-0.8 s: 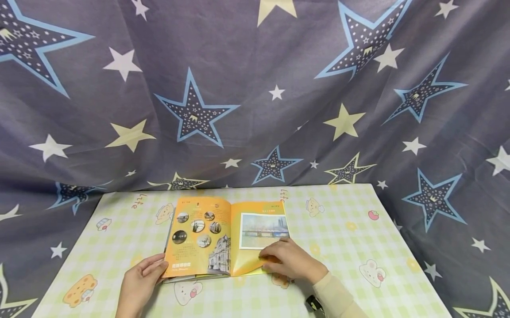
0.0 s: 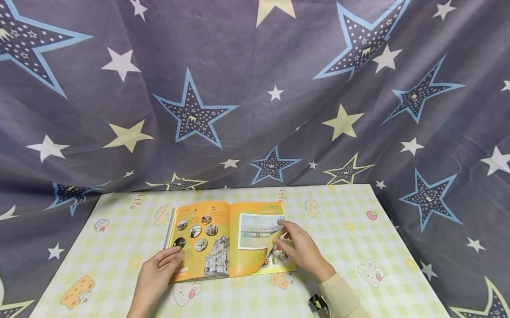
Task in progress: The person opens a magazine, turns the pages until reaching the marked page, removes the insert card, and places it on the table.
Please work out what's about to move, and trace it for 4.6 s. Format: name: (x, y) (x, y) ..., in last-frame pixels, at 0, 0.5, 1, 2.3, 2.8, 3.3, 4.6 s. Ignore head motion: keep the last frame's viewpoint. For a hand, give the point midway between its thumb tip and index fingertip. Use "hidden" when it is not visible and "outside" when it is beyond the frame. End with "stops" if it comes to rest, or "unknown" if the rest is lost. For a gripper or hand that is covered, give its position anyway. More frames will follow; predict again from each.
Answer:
left hand: (178, 248) (208, 241) (222, 244) (167, 256) (165, 252) (188, 247) (206, 254)
right hand: (268, 230) (249, 233) (239, 238) (257, 231) (256, 231) (255, 229) (249, 211)

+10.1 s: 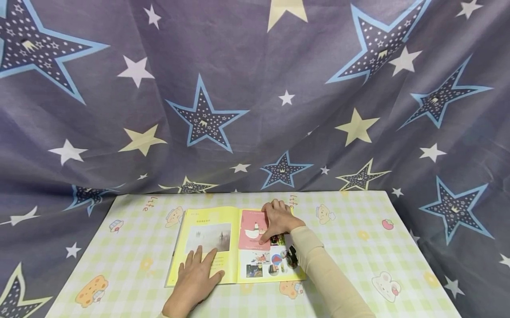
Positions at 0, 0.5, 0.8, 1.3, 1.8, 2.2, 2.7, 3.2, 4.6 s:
pink goose card: (255, 230) (255, 230) (254, 229) (254, 228) (255, 226) (257, 223) (279, 223) (315, 227) (330, 236)
right hand: (254, 225) (254, 224) (254, 224) (253, 218) (255, 210) (260, 204) (282, 205) (316, 209) (335, 216)

